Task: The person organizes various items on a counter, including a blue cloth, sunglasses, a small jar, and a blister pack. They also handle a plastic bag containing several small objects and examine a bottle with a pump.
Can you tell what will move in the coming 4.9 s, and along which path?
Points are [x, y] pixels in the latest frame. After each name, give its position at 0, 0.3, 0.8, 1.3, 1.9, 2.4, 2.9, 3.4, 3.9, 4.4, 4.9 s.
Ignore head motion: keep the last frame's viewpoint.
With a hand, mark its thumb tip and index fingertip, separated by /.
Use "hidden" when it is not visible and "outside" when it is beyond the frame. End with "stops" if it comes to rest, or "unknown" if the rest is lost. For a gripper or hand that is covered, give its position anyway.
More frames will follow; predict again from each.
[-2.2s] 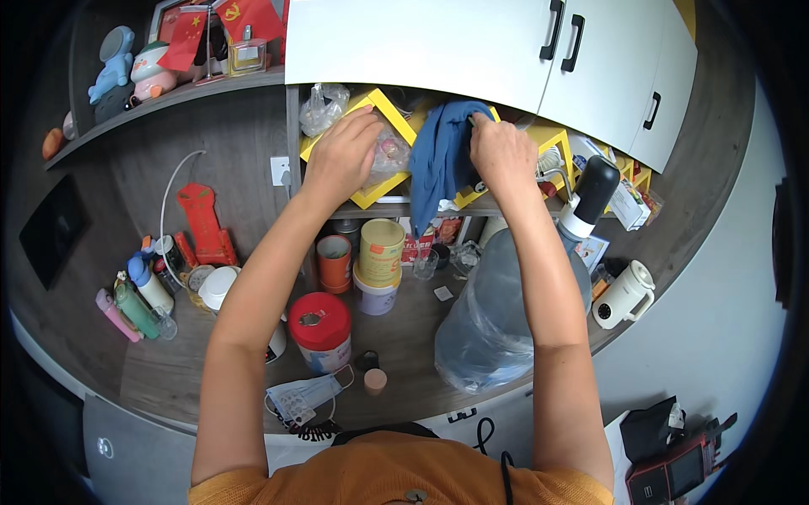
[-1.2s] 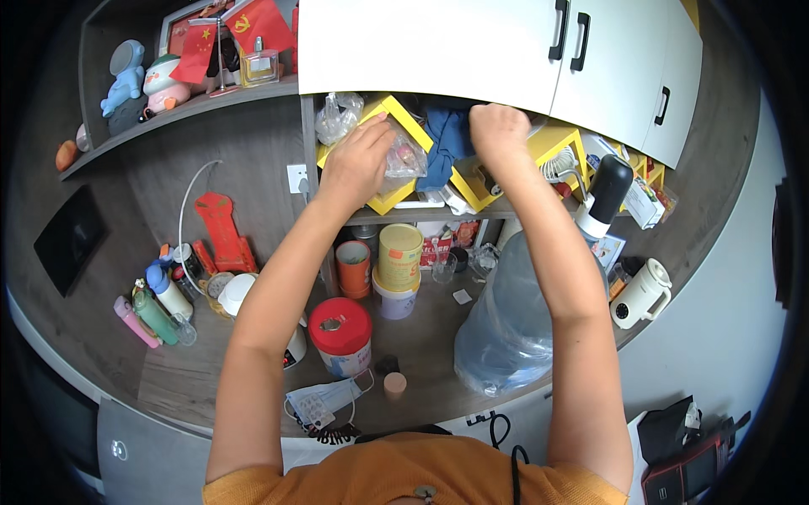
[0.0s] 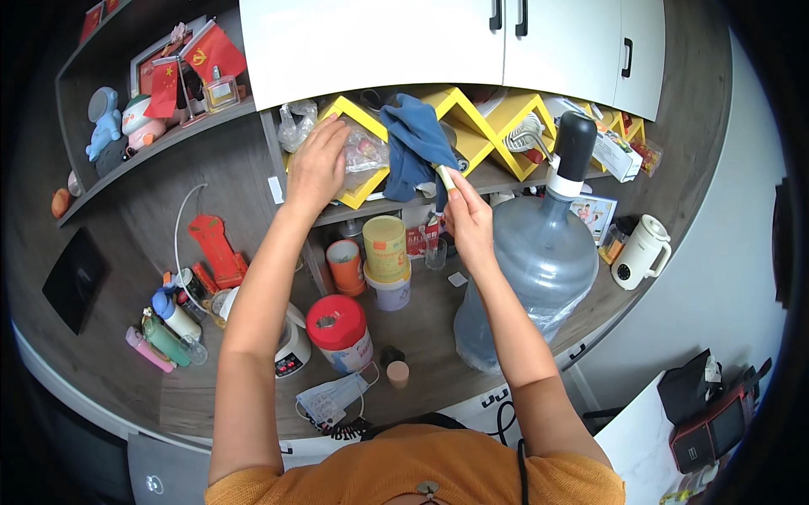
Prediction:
blue cloth: [412, 143] [440, 192] [456, 271] [431, 345] [422, 348] [430, 345] stops
tool with a light green handle: [446, 178] [488, 225] [498, 296] [459, 363] [455, 380] stops
dark sunglasses lens: [392, 355] [392, 355] [392, 355] [392, 355] [392, 355] [387, 355] [388, 356] [391, 354] [399, 349] [419, 289] [452, 262]
left hand: [338, 150]/[347, 131] [338, 152]/[346, 132] [342, 202]/[349, 177] [365, 380]/[365, 364] [376, 395]/[373, 382] [364, 397]/[359, 384] [368, 391]/[364, 379] unknown
right hand: [449, 192]/[444, 171] [491, 236]/[489, 212] [501, 306]/[499, 286] [464, 369]/[464, 352] [441, 368]/[440, 362] [403, 356]/[396, 350] [400, 357]/[391, 351] [405, 356]/[395, 344] [402, 344]/[397, 335] [435, 287]/[433, 275] [461, 274]/[469, 249]

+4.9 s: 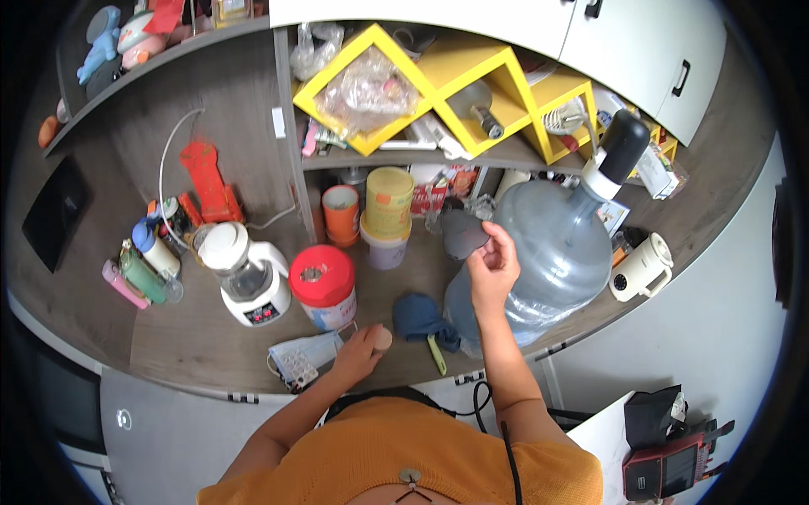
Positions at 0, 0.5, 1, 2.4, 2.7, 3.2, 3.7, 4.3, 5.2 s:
dark sunglasses lens: [464, 235] [470, 181] [468, 61] [431, 57] [431, 57] [431, 57] [431, 57] [431, 57] hidden
small toothpick jar with a pink lid: [379, 340] [384, 328] [401, 90] [408, 93] [432, 94] [446, 55] [448, 61] [480, 76] [433, 56]
left hand: [381, 356]/[379, 325] [390, 338]/[381, 310] [416, 113]/[390, 58] [419, 110]/[393, 64] [441, 112]/[416, 67] [398, 110]/[381, 76] [389, 127]/[376, 96] [379, 145]/[369, 119] [375, 152]/[367, 124]
right hand: [468, 249]/[484, 224] [463, 205]/[493, 169] [465, 84]/[491, 56] [417, 146]/[433, 112] [423, 134]/[448, 105] [438, 75]/[466, 70] [441, 78]/[465, 76] [474, 93]/[525, 66] [434, 82]/[457, 53]

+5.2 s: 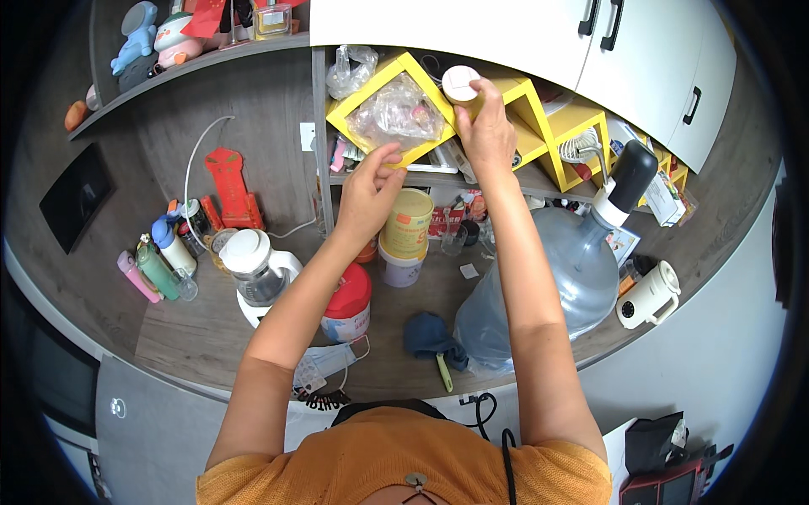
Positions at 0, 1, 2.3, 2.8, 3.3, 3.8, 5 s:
small toothpick jar with a pink lid: [461, 86] [462, 94] [462, 94] [462, 94] [462, 94] [462, 94] [483, 110]
light blue face mask: [329, 360] [329, 360] [329, 360] [324, 354] [329, 354] [308, 354] [308, 354]
left hand: [402, 174]/[396, 146] [350, 312]/[350, 296] [296, 380]/[278, 368] [305, 357]/[294, 355] [299, 349]/[293, 343] [325, 313]/[322, 299] [364, 237]/[363, 218]
right hand: [461, 110]/[483, 84] [441, 249]/[441, 235] [346, 361]/[333, 355] [352, 365]/[345, 360] [370, 336]/[367, 330] [462, 202]/[467, 187] [485, 132]/[507, 98]

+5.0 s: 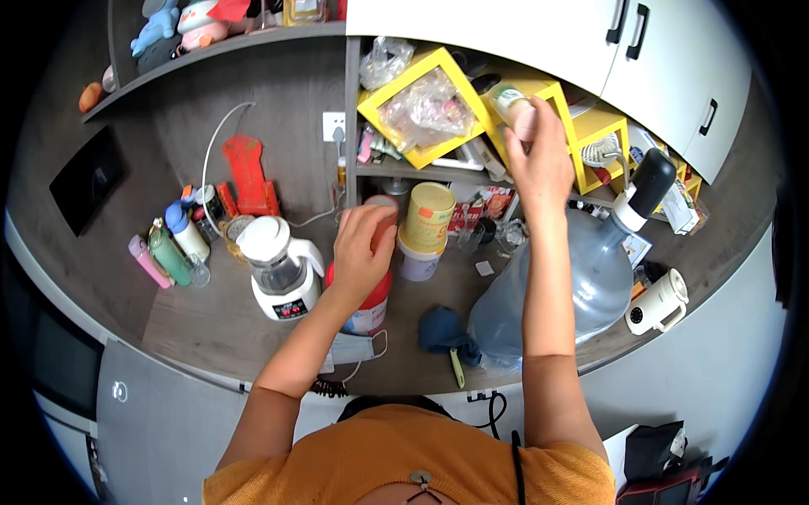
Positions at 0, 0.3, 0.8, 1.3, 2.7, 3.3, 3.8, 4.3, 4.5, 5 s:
small toothpick jar with a pink lid: [514, 110] [492, 215] [434, 330] [425, 328] [342, 330] [231, 343] [169, 331] [175, 296] [184, 267] [189, 224]
left hand: [390, 228]/[391, 210] [389, 291]/[391, 274] [405, 343]/[406, 319] [409, 346]/[409, 321] [354, 347]/[331, 325] [246, 359]/[228, 342] [176, 351]/[169, 338] [179, 317]/[174, 300] [190, 289]/[185, 272] [196, 251]/[192, 233]
right hand: [514, 131]/[537, 99] [500, 233]/[518, 196] [444, 342]/[454, 309] [428, 344]/[438, 311] [351, 342]/[346, 310] [243, 352]/[236, 328] [173, 337]/[176, 316] [182, 299]/[187, 279] [192, 275]/[199, 246] [199, 241]/[209, 201]

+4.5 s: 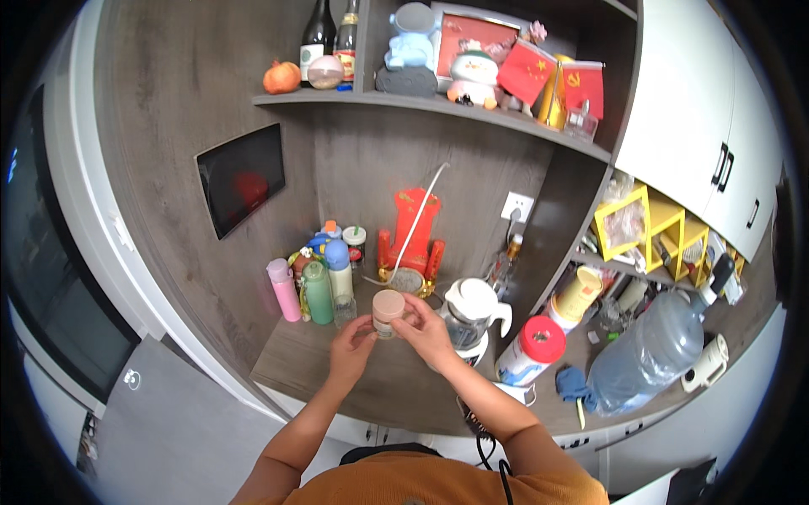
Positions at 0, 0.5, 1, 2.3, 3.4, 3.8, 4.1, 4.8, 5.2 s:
small toothpick jar with a pink lid: [387, 313] [443, 275] [482, 254] [526, 97] stops
left hand: [373, 335]/[369, 316] [420, 301]/[416, 281] [450, 281]/[448, 261] [499, 128]/[512, 105] [413, 327]/[422, 309] [404, 389]/[408, 376] [456, 416]/[458, 404] [466, 425]/[465, 415] [462, 437]/[473, 420]
right hand: [392, 322]/[400, 294] [442, 292]/[453, 255] [474, 278]/[484, 240] [524, 107]/[536, 99] [532, 323]/[530, 308] [546, 381]/[542, 375] [552, 393]/[548, 389] [543, 398]/[541, 390] [513, 402]/[509, 390]

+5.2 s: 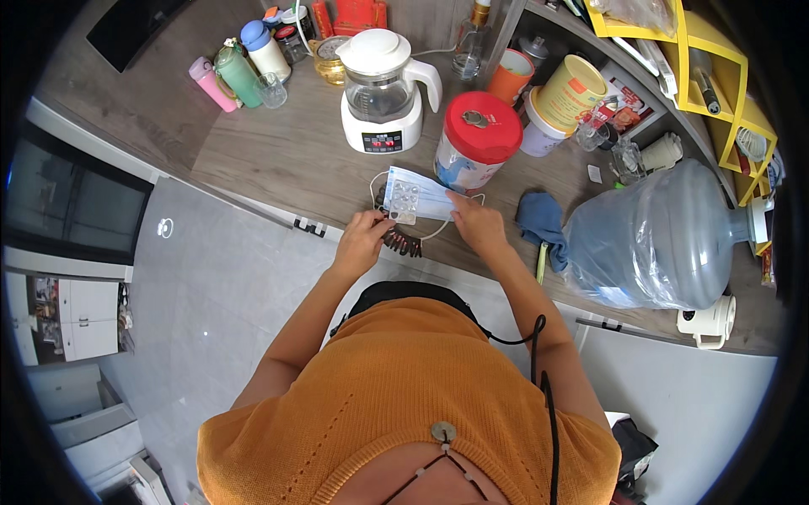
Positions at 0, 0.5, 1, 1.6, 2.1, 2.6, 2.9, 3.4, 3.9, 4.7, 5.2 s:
light blue face mask: [425, 196] [415, 189] [462, 191] [564, 190] [579, 204] [564, 155] [560, 179] [592, 189] [568, 205] [506, 223] [506, 223]
silver pill blister pack: [403, 202] [404, 199] [442, 192] [575, 167] [597, 172] [549, 122] [555, 139] [518, 119] [533, 124] [593, 159] [566, 178]
dark toothed headband: [398, 241] [399, 240] [389, 188] [396, 190] stops
left hand: [379, 241]/[392, 223] [380, 235]/[396, 226] [380, 221]/[385, 206] [516, 190]/[521, 159] [560, 179]/[568, 137] [521, 109]/[518, 89] [532, 123]/[532, 106] [495, 102]/[495, 90] [510, 114]/[510, 104] [557, 155]/[559, 132] [529, 162]/[532, 154]
right hand: [455, 213]/[452, 195] [411, 205]/[419, 166] [448, 198]/[458, 188] [570, 176]/[568, 167] [591, 181]/[585, 174] [594, 185]/[584, 172] [564, 187]/[565, 164] [591, 196]/[588, 191] [568, 217]/[566, 196] [588, 184]/[590, 193] [564, 200]/[561, 205]

